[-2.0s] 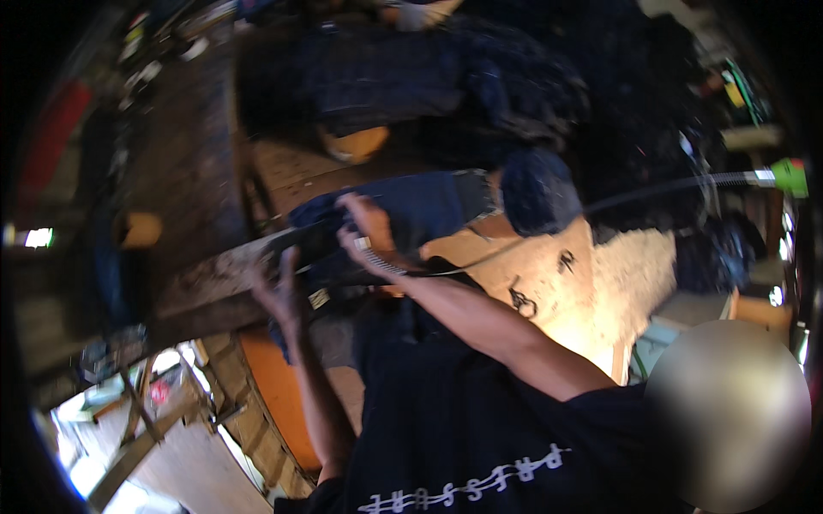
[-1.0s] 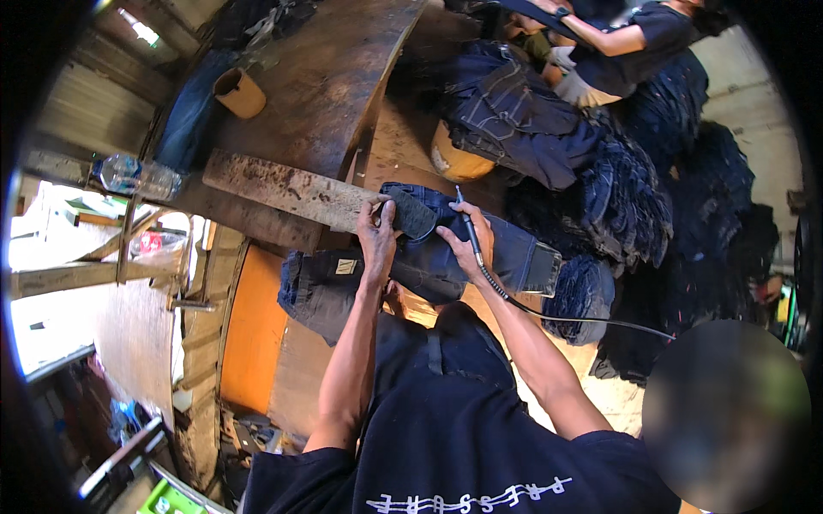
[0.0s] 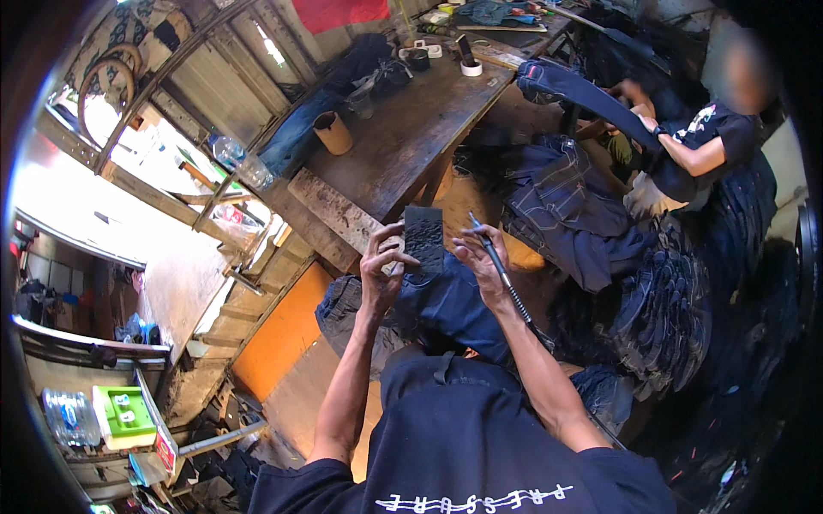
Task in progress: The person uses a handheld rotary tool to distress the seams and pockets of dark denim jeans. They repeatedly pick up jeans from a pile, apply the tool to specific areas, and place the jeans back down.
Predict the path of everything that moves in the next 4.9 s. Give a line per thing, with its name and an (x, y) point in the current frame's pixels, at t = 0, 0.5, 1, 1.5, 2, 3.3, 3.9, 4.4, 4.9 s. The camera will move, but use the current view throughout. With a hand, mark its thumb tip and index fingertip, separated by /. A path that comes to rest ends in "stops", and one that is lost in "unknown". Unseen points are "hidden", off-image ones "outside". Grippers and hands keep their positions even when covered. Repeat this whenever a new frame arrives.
handheld rotary tool with flexible shaft: (492, 253) (481, 241) (471, 248) (470, 241) (451, 263) (447, 284) (465, 278) (438, 294) (434, 296)
black rectangular rubber pad: (423, 239) (420, 245) (405, 241) (420, 250) (386, 245) (411, 256) (417, 269) stops
dark blue denim shorts: (450, 298) (450, 298) (450, 298) (450, 298) (434, 296) (456, 300) (448, 291) (439, 289) (437, 288)
left hand: (399, 265)/(414, 260) (404, 274)/(414, 258) (387, 246)/(381, 230) (403, 262)/(394, 249) (399, 259)/(392, 251) (412, 271)/(408, 239) (422, 287)/(413, 256) stops
right hand: (458, 250)/(474, 229) (441, 245)/(460, 217) (430, 253)/(446, 224) (431, 237)/(444, 213) (435, 268)/(429, 248) (434, 273)/(432, 258) (435, 275)/(453, 260) (436, 293)/(434, 280) (434, 297)/(428, 285)

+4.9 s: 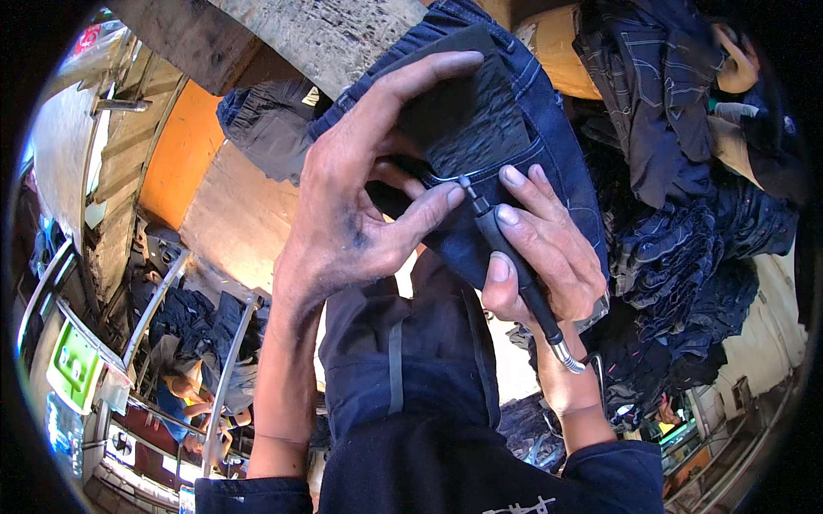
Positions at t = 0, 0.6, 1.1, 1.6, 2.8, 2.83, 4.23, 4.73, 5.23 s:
handheld rotary tool with flexible shaft: (508, 257) (511, 254) (537, 247) (563, 239) (537, 253) (539, 253) (568, 236) (560, 225) (560, 224)
black rectangular rubber pad: (460, 109) (464, 109) (465, 108) (464, 105) (471, 115) (471, 115) (476, 94) stops
left hand: (458, 194)/(450, 64) (457, 194)/(450, 64) (463, 193)/(450, 59) (486, 203)/(460, 61) (488, 203)/(455, 70) (488, 204)/(455, 71) (505, 173)/(473, 50) (499, 184)/(475, 59) (500, 185)/(474, 56)

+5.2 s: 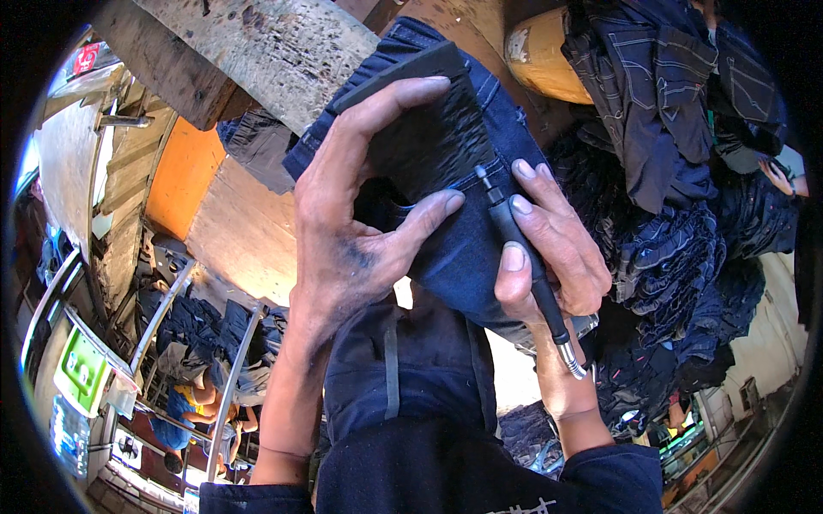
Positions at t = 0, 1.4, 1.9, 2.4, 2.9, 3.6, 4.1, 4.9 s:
handheld rotary tool with flexible shaft: (519, 247) (517, 246) (604, 289) (584, 333) (554, 212) (531, 325) (511, 340) (528, 326)
black rectangular rubber pad: (419, 125) (420, 122) outside hidden hidden hidden hidden hidden
dark blue denim shorts: (465, 212) (464, 212) (448, 194) (477, 203) (391, 140) (412, 149) (420, 182) (427, 189)
right hand: (508, 238)/(518, 199) (518, 239)/(525, 199) (621, 293)/(612, 236) (558, 280)/(605, 274) (516, 169)/(555, 148) (515, 300)/(518, 284) (492, 320)/(489, 307) (510, 305)/(512, 286)

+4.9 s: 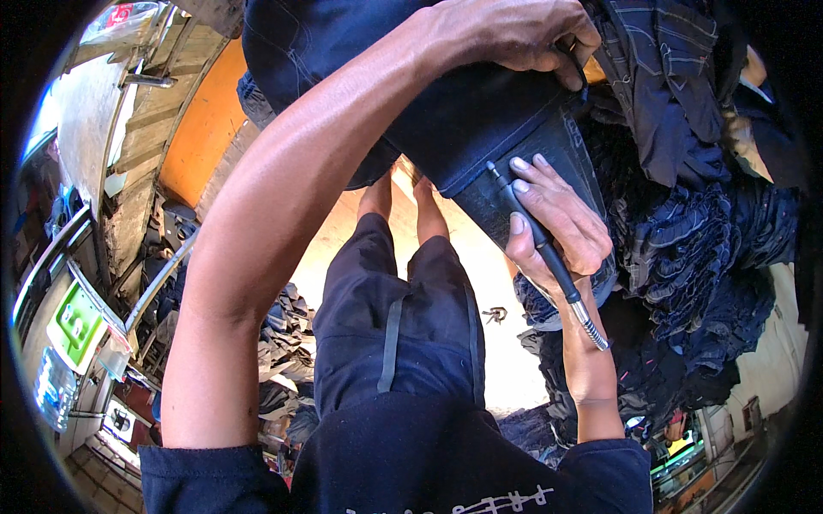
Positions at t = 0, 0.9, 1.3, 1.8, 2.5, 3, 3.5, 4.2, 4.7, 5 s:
handheld rotary tool with flexible shaft: (538, 235) (531, 242) (547, 228) (548, 226) (558, 245) (529, 260) (537, 253) (552, 244) (563, 236) (554, 243)
dark blue denim shorts: (431, 103) (431, 98) (427, 94) (426, 94) (415, 77) (415, 77) (414, 79) (415, 79) (413, 77) (414, 84)
left hand: (567, 76)/(561, 54) (569, 80)/(557, 48) (566, 80)/(560, 53) (569, 82)/(561, 56) (444, 203)/(439, 171) (443, 189)/(437, 176) stops
right hand: (516, 208)/(518, 186) (513, 214)/(513, 190) (529, 201)/(531, 177) (532, 199)/(534, 171) (549, 216)/(554, 191) (514, 228)/(515, 207) (521, 224)/(526, 200) (543, 213)/(547, 188) (555, 204)/(563, 179) (546, 211)/(553, 186)

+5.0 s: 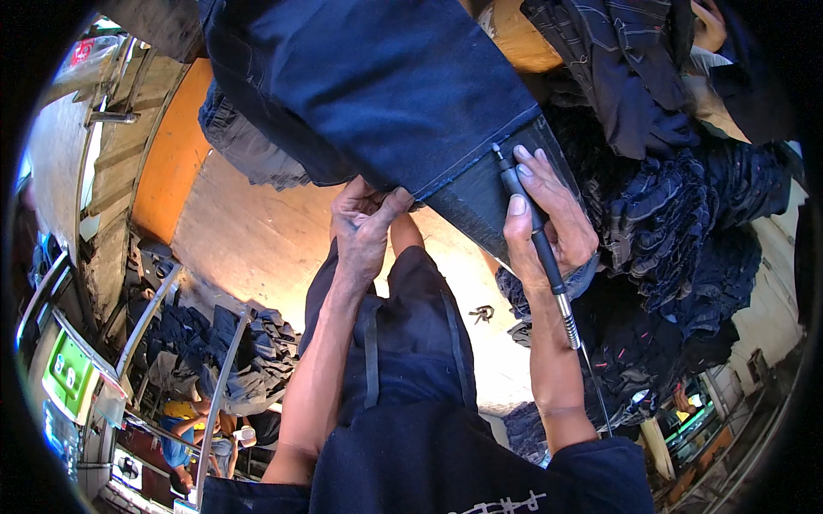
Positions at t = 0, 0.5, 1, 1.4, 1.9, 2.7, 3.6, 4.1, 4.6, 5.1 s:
handheld rotary tool with flexible shaft: (531, 227) (519, 237) (503, 248) (614, 240) (545, 156) (636, 292) (449, 211) (541, 172) (534, 163) (445, 121)
dark blue denim shorts: (369, 87) (369, 91) (371, 90) (352, 54) (359, 52) (584, 250) (443, 98) (405, 81) (405, 81) (437, 96)
left hand: (405, 192)/(401, 174) (409, 191)/(402, 173) (409, 192)/(402, 173) (287, 182)/(275, 152) (273, 10)/(257, 3) (528, 201)/(521, 184) outside (350, 114)/(328, 55) unknown
right hand: (518, 196)/(521, 170) (507, 213)/(503, 181) (482, 224)/(480, 201) (635, 228)/(612, 192) (509, 114)/(543, 98) (650, 279)/(657, 275) (412, 179)/(467, 167) (525, 111)/(532, 99) (495, 109)/(542, 106) (383, 87)/(434, 57)

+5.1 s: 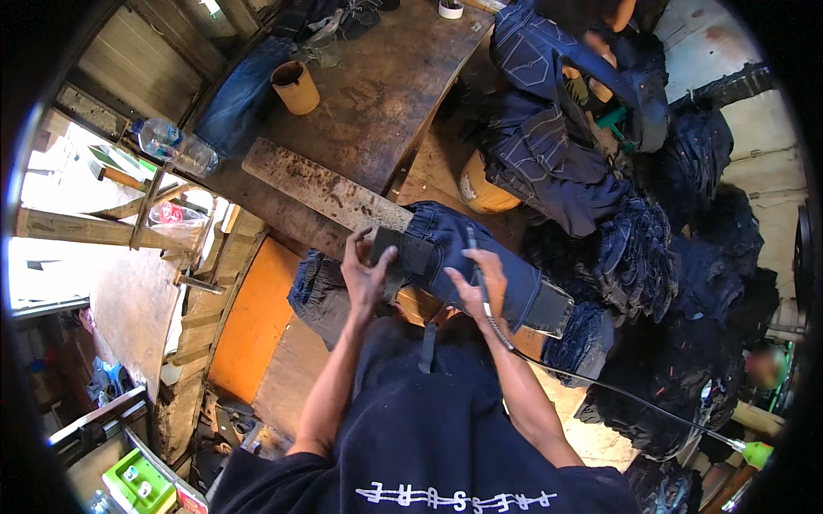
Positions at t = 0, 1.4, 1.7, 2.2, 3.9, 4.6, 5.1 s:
handheld rotary tool with flexible shaft: (480, 276) (483, 288) (484, 288) (484, 286) (466, 295) (465, 291) (470, 273)
black rectangular rubber pad: (403, 251) (422, 264) (419, 264) (415, 258) (418, 265) (416, 261) (414, 259)
dark blue denim shorts: (473, 267) (468, 269) (467, 262) (462, 264) (454, 262) stops
left hand: (391, 245)/(374, 229) (401, 262)/(393, 255) (396, 266)/(391, 263) (420, 280)/(418, 262) (442, 292)/(416, 264) (442, 288)/(415, 260) (448, 283)/(416, 257)
right hand: (453, 270)/(468, 254) (450, 289)/(469, 265) (450, 294)/(469, 269) (453, 290)/(467, 267) (462, 292)/(454, 280) (461, 287)/(453, 277) (467, 273)/(457, 260)

